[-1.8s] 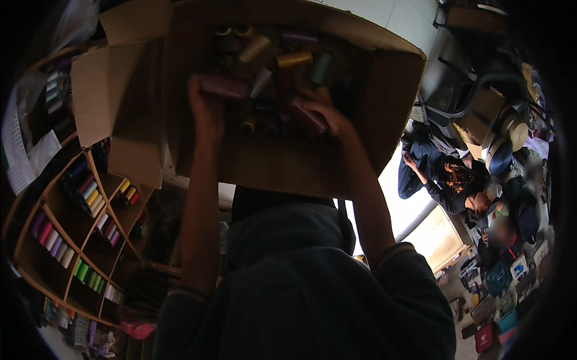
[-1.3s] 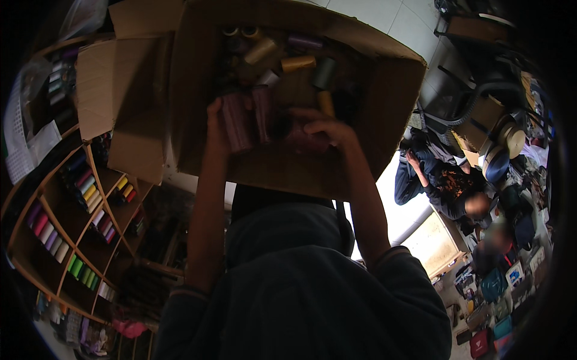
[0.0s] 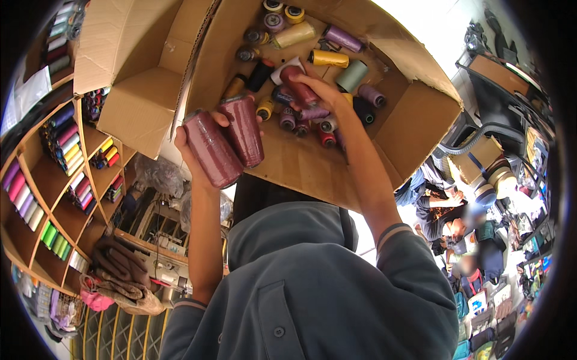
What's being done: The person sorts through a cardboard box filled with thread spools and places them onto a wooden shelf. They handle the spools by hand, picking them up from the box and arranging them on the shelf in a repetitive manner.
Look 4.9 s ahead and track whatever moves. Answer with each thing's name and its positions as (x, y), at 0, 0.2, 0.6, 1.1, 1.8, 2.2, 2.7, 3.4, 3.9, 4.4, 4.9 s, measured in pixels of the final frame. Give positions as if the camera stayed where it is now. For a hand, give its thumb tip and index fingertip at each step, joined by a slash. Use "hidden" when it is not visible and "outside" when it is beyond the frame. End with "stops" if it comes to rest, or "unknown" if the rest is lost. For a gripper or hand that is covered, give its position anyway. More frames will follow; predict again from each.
maroon thread spool: (213, 149) (212, 148) (212, 149) (207, 164) (180, 209) (159, 254) (154, 284) (130, 275) (114, 245) (104, 232) (107, 232)
maroon thread spool: (243, 130) (245, 128) (249, 129) (244, 153) (187, 199) (142, 273) (138, 303) (112, 281) (103, 258) (95, 247) (97, 246)
maroon thread spool: (298, 85) (297, 82) (306, 85) (321, 97) (311, 86) (233, 148) (118, 253) (93, 259) (90, 241) (86, 218) (85, 219)
left hand: (173, 128)/(222, 123) (171, 127)/(220, 122) (169, 127)/(220, 123) (164, 144)/(216, 140) (144, 199)/(182, 190) (138, 248)/(154, 244) (148, 283)/(144, 280) (132, 281)/(122, 271) (115, 252)/(109, 242) (105, 239)/(100, 229) (107, 236)/(102, 228)
right hand: (293, 83)/(300, 66) (288, 74)/(304, 60) (299, 76)/(300, 68) (320, 87)/(312, 77) (307, 75)/(311, 63) (247, 114)/(208, 96) (107, 235)/(112, 229) (91, 247)/(88, 238) (86, 233)/(89, 227) (91, 213)/(84, 208) (88, 213)/(83, 210)

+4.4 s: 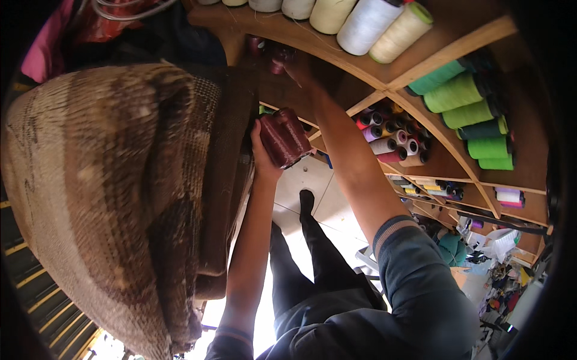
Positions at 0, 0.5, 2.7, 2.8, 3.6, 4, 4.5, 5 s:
maroon thread spool: (279, 140) (274, 149) (283, 139) (283, 139) (283, 150) (281, 152) (275, 118) (299, 77)
maroon thread spool: (295, 132) (290, 138) (292, 112) (292, 112) (287, 54) (282, 49) stops
maroon thread spool: (280, 59) (267, 45) (265, 50) stops
left hand: (248, 123)/(277, 120) (249, 130)/(280, 128) (277, 116)/(283, 113) (278, 118)/(281, 114) (281, 134)/(286, 131) (280, 135)/(285, 134) (293, 115)/(276, 110) (306, 128)/(273, 106)
right hand: (264, 63)/(276, 47) (258, 47)/(266, 34) (289, 123)/(289, 113) (289, 119)/(291, 106) (280, 51)/(288, 46) (278, 42)/(286, 38) (293, 122)/(290, 115) (283, 78)/(299, 74)

